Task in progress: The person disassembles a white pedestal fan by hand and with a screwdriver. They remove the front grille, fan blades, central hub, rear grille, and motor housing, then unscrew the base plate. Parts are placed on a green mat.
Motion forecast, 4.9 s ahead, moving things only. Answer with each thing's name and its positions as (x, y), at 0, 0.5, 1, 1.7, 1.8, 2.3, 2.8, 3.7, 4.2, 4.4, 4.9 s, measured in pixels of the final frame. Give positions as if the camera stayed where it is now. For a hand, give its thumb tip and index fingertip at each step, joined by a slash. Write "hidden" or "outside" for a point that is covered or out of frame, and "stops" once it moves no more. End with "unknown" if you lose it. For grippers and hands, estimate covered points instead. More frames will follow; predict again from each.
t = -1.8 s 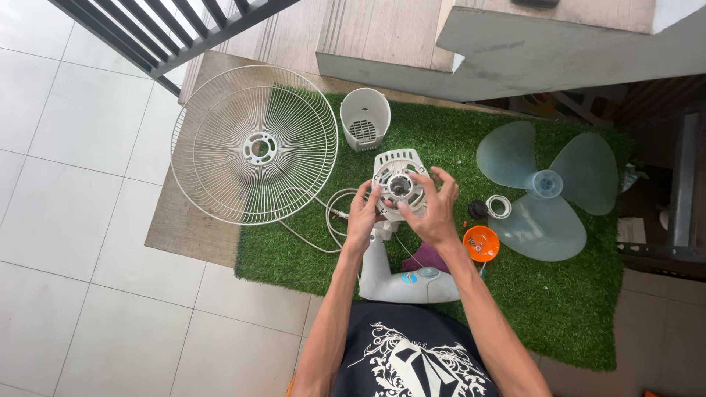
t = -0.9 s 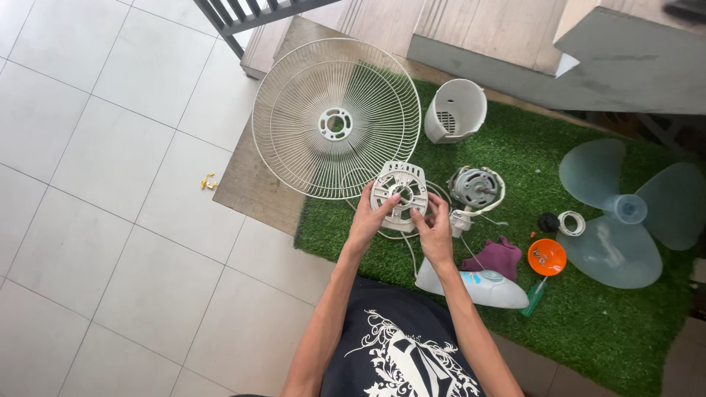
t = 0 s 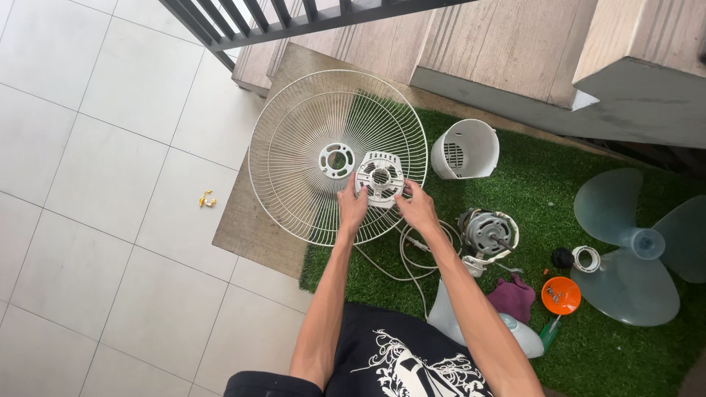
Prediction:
white fan body with motor and black base plate: (469, 309) (469, 309) (469, 309) (469, 309) (469, 309) (475, 301) (545, 296) (518, 283) (527, 289) (535, 288) (520, 282)
green-handled screwdriver: (550, 330) (550, 330) (550, 330) (542, 310) (544, 315) (580, 326) (619, 318) (594, 281) (575, 274) (594, 272) outside
left hand: (365, 186)/(351, 173) (362, 196)/(346, 182) (432, 230)/(431, 216) (489, 266)/(482, 234) (500, 279)/(492, 248) (504, 341)/(517, 301) (575, 330)/(567, 292) (505, 266)/(511, 252) (570, 253)/(580, 229) (558, 243)/(567, 217) (530, 241)/(555, 227)
right hand: (396, 197)/(405, 181) (398, 198)/(403, 187) (482, 254)/(473, 243) (535, 321)/(544, 326) (539, 324)/(542, 328) (588, 347)/(577, 351) (613, 336)/(600, 335) (549, 301)/(540, 285) (542, 295)/(538, 290) (589, 298)/(593, 295) outside

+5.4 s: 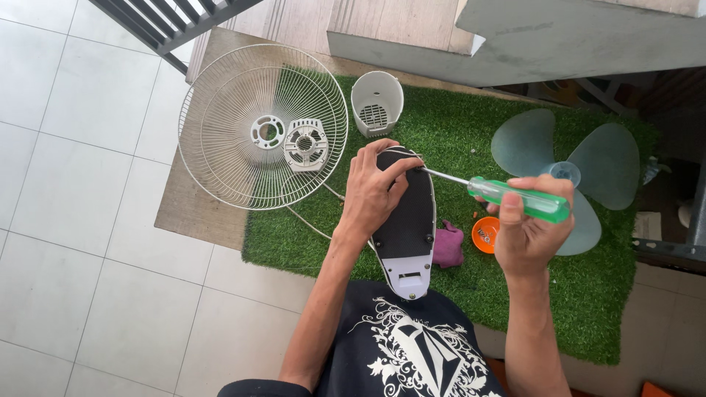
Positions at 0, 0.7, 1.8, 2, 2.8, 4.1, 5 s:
white fan body with motor and black base plate: (404, 223) (415, 229) (417, 234) (416, 233) (426, 235) (435, 233) (439, 239)
green-handled screwdriver: (505, 193) (509, 180) (503, 169) (492, 174) (464, 125) (485, 139) (539, 158)
small orange bowl of screws: (487, 234) (487, 234) (487, 234) (487, 234) (495, 235) (466, 174) (466, 174)
left hand: (402, 177)/(417, 162) (434, 185)/(435, 168) (432, 183)/(437, 168) (434, 182)/(437, 166) (448, 175)/(443, 166) (456, 181)/(453, 169) (465, 189)/(462, 173)
right hand: (505, 193)/(515, 183) (485, 179)/(510, 164) (489, 178)/(523, 133) (483, 186)/(503, 150) (514, 229)/(525, 236) (464, 185)/(466, 182) (506, 160)/(540, 115)

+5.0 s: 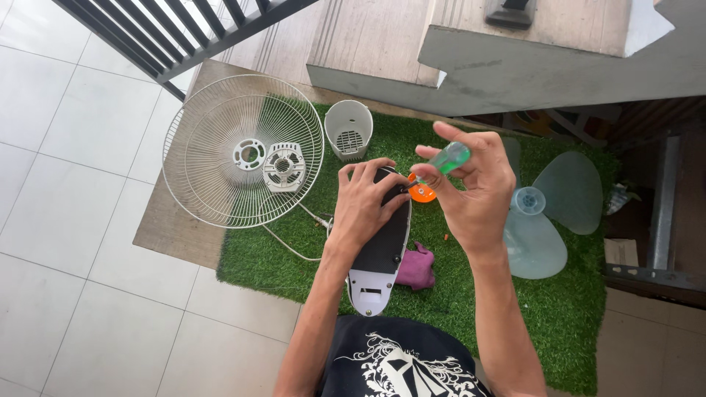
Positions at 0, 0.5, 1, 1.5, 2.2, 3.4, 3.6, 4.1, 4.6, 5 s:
right hand: (417, 165)/(440, 126) (416, 177)/(446, 145) (429, 169)/(446, 137) (407, 184)/(455, 135) (419, 175)/(455, 136) (429, 172)/(466, 139) (425, 165)/(455, 134) (439, 164)/(456, 128) (418, 173)/(447, 138) (431, 158)/(455, 116)

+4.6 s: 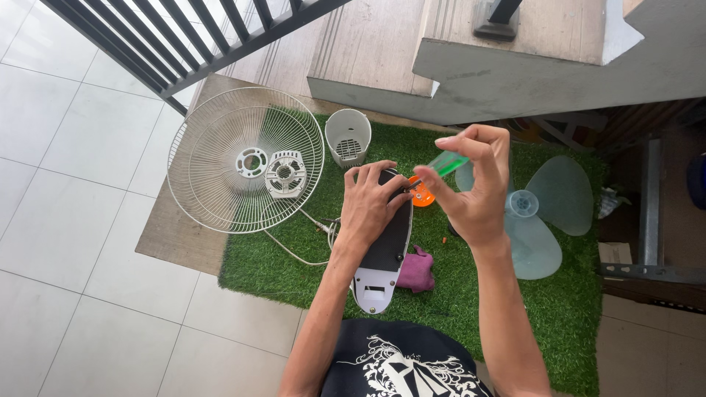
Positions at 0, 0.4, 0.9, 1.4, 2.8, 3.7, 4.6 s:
green-handled screwdriver: (443, 165) (443, 155) (474, 178) (428, 197) (457, 203) (439, 227) (406, 184)
black rubber foot with screw: hidden hidden hidden (409, 196) (426, 193) (421, 198) hidden
left hand: (410, 196)/(405, 185) (409, 198)/(406, 186) (409, 197)/(404, 189) (410, 212)/(404, 187) (409, 199)/(406, 181) (376, 172)/(384, 162) (366, 192)/(361, 182)
right hand: (418, 168)/(443, 135) (429, 154)/(450, 115) (456, 172)/(465, 144) (406, 201)/(419, 191) (431, 197)/(433, 187) (434, 200)/(434, 201) (420, 184)/(423, 175)

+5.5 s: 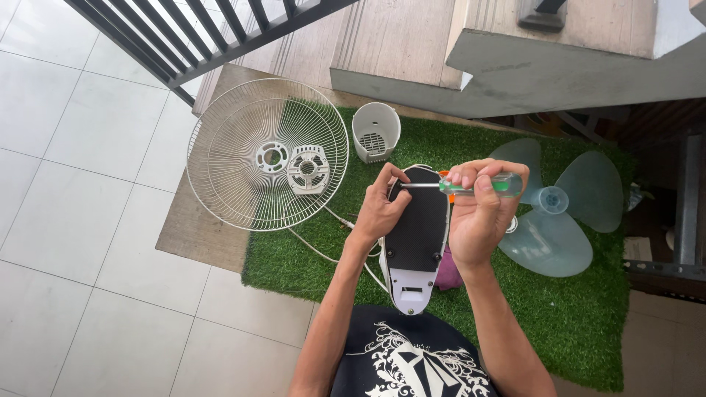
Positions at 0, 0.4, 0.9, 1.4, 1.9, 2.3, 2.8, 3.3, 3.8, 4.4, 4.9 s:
green-handled screwdriver: (469, 185) (458, 184) (445, 170) (450, 169) (443, 164) (433, 162) (434, 163) (437, 158) (438, 153) (444, 158) (444, 165)
right hand: (481, 179)/(487, 174) (462, 182)/(473, 171) (435, 176)/(456, 146) (443, 168)/(467, 144) (441, 171)/(458, 134) (426, 170)/(439, 131) (414, 170)/(433, 133) (415, 158)/(443, 124) (428, 161)/(451, 118) (418, 163)/(453, 122) (410, 165)/(446, 122)

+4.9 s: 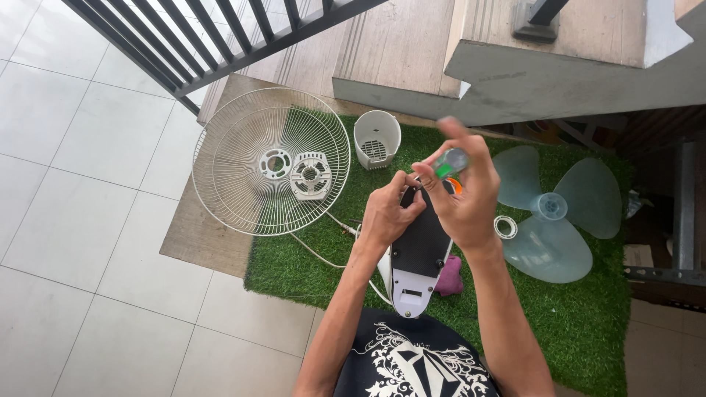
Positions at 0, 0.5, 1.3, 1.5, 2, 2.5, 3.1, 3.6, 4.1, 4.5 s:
green-handled screwdriver: (446, 167) (446, 158) (444, 153) (443, 157) (444, 151) (453, 148) (427, 183) stops
right hand: (413, 166)/(447, 125) (426, 156)/(460, 130) (434, 154)/(454, 120) (422, 165)/(455, 126) (432, 155)/(456, 115) (453, 157)/(482, 105) (408, 188)/(419, 176) (415, 194)/(412, 180) (412, 195)/(412, 180) (410, 195)/(421, 175)

